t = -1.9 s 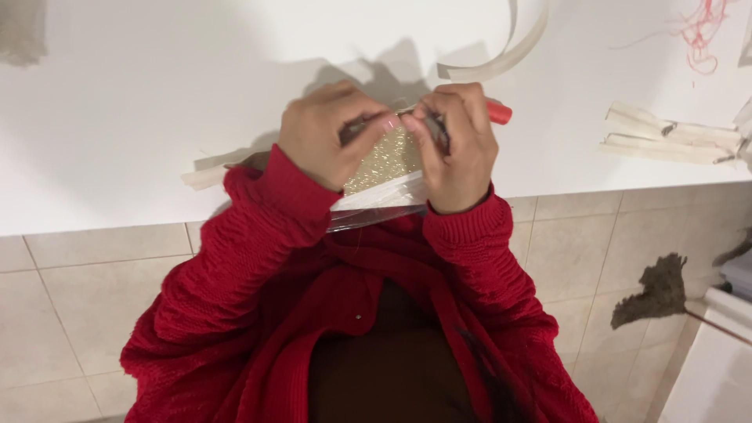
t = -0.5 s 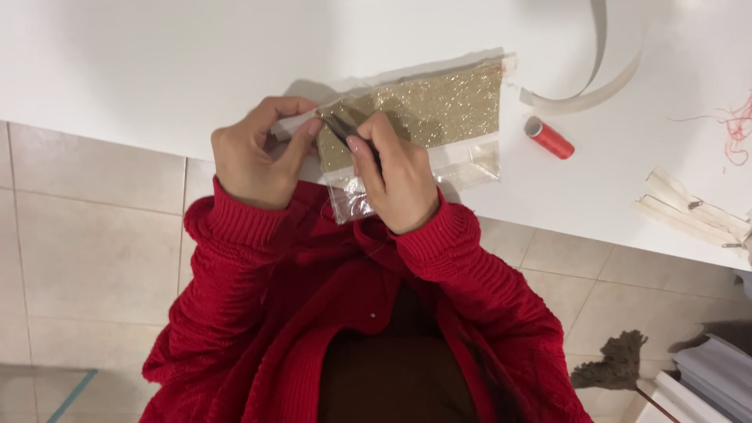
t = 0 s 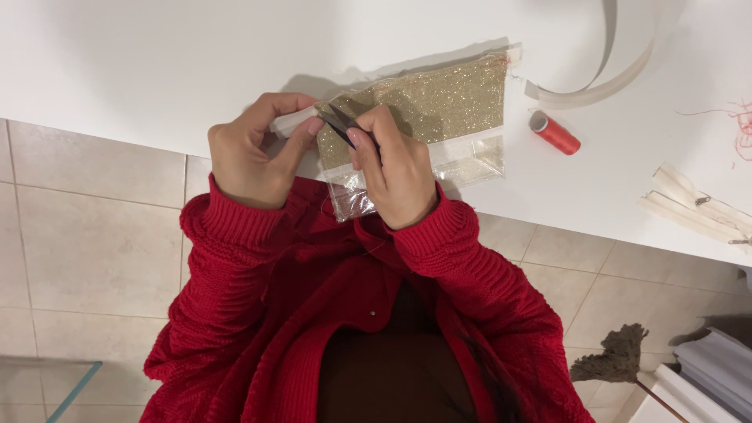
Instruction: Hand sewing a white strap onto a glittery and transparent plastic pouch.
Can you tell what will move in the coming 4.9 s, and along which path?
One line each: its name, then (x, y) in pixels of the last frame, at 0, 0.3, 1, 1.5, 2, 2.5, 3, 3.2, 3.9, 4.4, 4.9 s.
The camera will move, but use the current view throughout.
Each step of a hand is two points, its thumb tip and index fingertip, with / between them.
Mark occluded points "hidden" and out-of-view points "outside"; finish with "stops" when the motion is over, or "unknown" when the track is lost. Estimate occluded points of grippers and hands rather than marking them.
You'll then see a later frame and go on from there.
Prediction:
gold glitter and clear plastic pouch: (421, 132) (422, 132) (428, 128) (428, 124) (432, 123) (428, 101) (443, 87) (415, 107) (425, 109) (393, 96) (387, 97)
dark blue thread snips: (345, 127) (349, 132) (375, 131) (372, 124) (371, 124) (375, 129) (400, 167) (483, 209) (593, 202) (522, 199) (477, 211)
cream zipper: (394, 79) (395, 78) (401, 80) (401, 78) (402, 77) (390, 71) (405, 78) (405, 135) (506, 188) (366, 170) (368, 170)
left hand: (315, 120)/(312, 110) (314, 125)/(312, 115) (329, 113)/(328, 112) (327, 114)/(327, 115) (336, 116)/(336, 125) (337, 127)/(339, 133) (375, 165)/(372, 157) (405, 198)/(398, 160) (481, 152)/(480, 160) (466, 183)/(463, 177) (464, 176)/(462, 179)
right hand: (355, 129)/(354, 145) (357, 134)/(354, 146) (380, 131)/(378, 145) (384, 130)/(376, 143) (386, 136)/(378, 142) (358, 135)/(379, 134) (367, 178)/(393, 147) (434, 187)/(445, 177) (585, 189)/(568, 178) (506, 196)/(522, 181) (461, 212)/(479, 189)

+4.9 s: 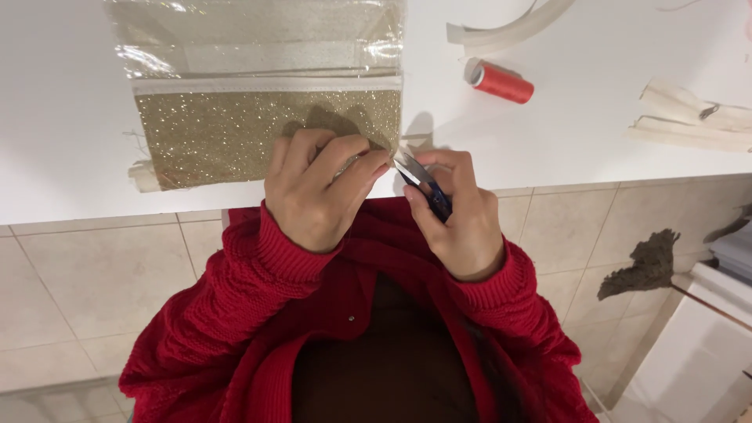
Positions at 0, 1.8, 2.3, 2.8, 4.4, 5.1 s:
gold glitter and clear plastic pouch: (264, 89) (286, 98) (286, 98) (286, 98) (286, 98) (291, 112)
dark blue thread snips: (425, 186) outside hidden hidden (323, 220) (320, 218)
cream zipper: (253, 182) (289, 186) stops
left hand: (384, 157)/(385, 161) (393, 160)/(404, 144) (374, 179)/(405, 174) (382, 270)/(388, 269) unknown
right hand: (410, 191)/(421, 162) (709, 96)/(708, 108) unknown

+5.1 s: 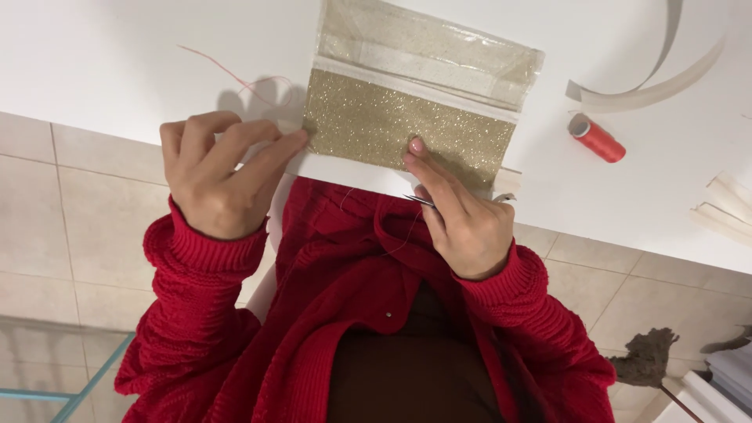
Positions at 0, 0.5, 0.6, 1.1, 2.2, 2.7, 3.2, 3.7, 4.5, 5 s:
gold glitter and clear plastic pouch: (417, 101) (420, 98) (420, 95) (422, 101) (421, 86) (421, 86) (421, 86) (430, 84) (431, 77) (416, 74)
dark blue thread snips: (424, 201) (423, 201) (425, 201) (426, 203) (722, 196) (681, 170) (655, 152) (691, 171) stops
cream zipper: (397, 170) (397, 170) (397, 170) (397, 170) (397, 170) (397, 170) (397, 170) (404, 161) (416, 147) (414, 149)
loose red thread strand: (229, 73) (241, 79) (245, 81) (244, 91) hidden hidden hidden hidden hidden hidden
left hand: (312, 129)/(298, 133) (246, 115)/(255, 124) (231, 108)/(245, 119) (222, 88)/(222, 87) (480, 196)/(491, 169) (413, 253)/(423, 255) (424, 250)/(442, 247) (392, 143)/(389, 135) (346, 113)/(353, 105) (332, 102)/(338, 99)
right hand: (434, 184)/(412, 159) (431, 182)/(413, 161) (433, 183)/(413, 161) (436, 184)/(414, 163) (708, 145)/(717, 143) outside (645, 151)/(669, 149) (469, 182)/(478, 163) (468, 144)/(468, 140) (429, 170)/(423, 164)

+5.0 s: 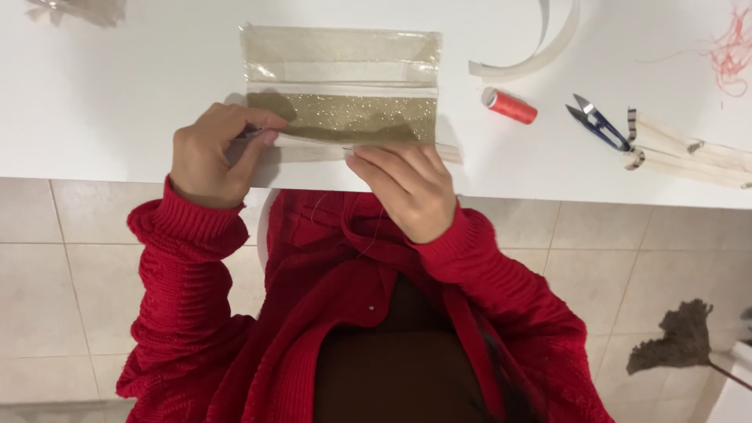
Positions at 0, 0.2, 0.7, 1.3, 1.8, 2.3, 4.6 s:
cream zipper: (341, 150) (329, 144) (424, 183) (428, 182) (634, 170) hidden (687, 105)
left hand: (275, 130)/(279, 126) (270, 125)/(280, 123) (342, 195)/(340, 149) (391, 163)/(386, 160) (484, 253)/(504, 231) (316, 237)/(327, 224) outside
right hand: (358, 166)/(353, 163) (337, 141)/(338, 138) (440, 213)/(440, 206) (481, 225)/(482, 219) outside unknown

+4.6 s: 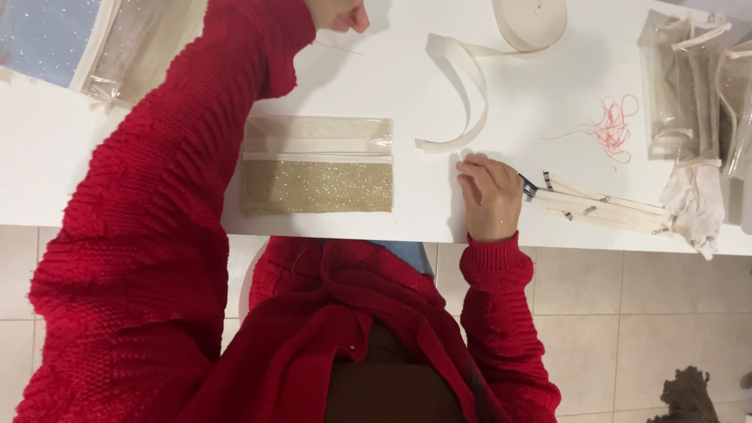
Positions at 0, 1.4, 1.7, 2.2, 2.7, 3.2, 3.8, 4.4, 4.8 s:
gold glitter and clear plastic pouch: (316, 163) (350, 189) (348, 183) (344, 160) (334, 168) (344, 155) (338, 150) (276, 121) (350, 130)
roll of white strap: (476, 82) (476, 82) (476, 82) (476, 82) (476, 82) (476, 82) (476, 82) (472, 76) (512, 106)
needle with red thread: (338, 47) (340, 64) stops
left hand: (356, 4)/(364, 24) (377, 240)/(377, 233) (370, 289)/(377, 273) (318, 232)/(319, 205) (279, 173)/(283, 136) (334, 172)/(307, 133) (335, 183)/(322, 156) (370, 166)/(357, 161) (348, 157)/(351, 135)
right hand: (461, 175)/(460, 171) (351, 194)/(330, 178) (315, 187)/(311, 143) (352, 162)/(314, 139) (388, 161)/(365, 139) (375, 157)/(400, 153) (477, 144)/(470, 130) (460, 166)/(458, 144) (460, 154)/(465, 146)

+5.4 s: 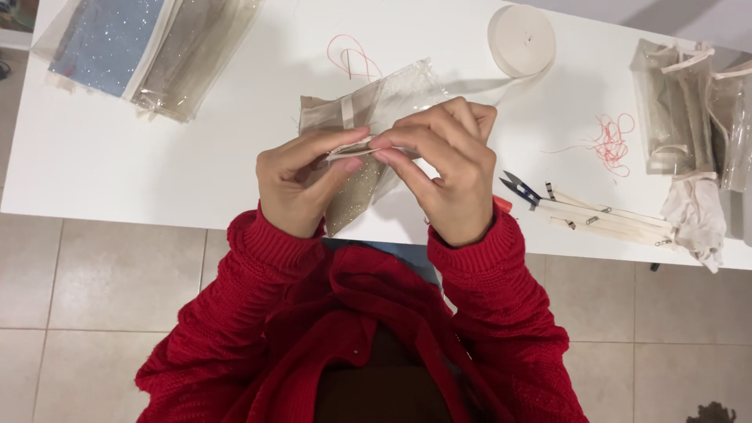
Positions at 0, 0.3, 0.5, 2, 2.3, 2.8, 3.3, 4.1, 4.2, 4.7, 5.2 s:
gold glitter and clear plastic pouch: (358, 135) (361, 133) (358, 134) (362, 125) (371, 127) (377, 146) (375, 111) (356, 182) (357, 184) (348, 136) (356, 115)
roll of white strap: (476, 89) (407, 152) (400, 152) (416, 163) (419, 146) (407, 156) (396, 158) (384, 146) (380, 146) (376, 125) (386, 134)
left hand: (363, 161)/(360, 134) (352, 156)/(356, 142) (340, 157)/(344, 145) (425, 158)/(399, 166) (394, 155)/(389, 168) (362, 173)/(368, 178) (393, 180)/(378, 150) (311, 164)/(322, 169) (307, 156)/(314, 163) (285, 79)/(296, 93) (356, 119)/(360, 106)
right hand: (371, 147)/(378, 141) (384, 152)/(404, 141) (413, 155)/(423, 132) (412, 155)/(415, 158) (422, 150)/(418, 126) (428, 144)/(428, 142) (406, 151)/(406, 154) (422, 129)/(421, 117) (422, 129)/(424, 119) (422, 133)/(426, 125) (403, 133)/(403, 125)

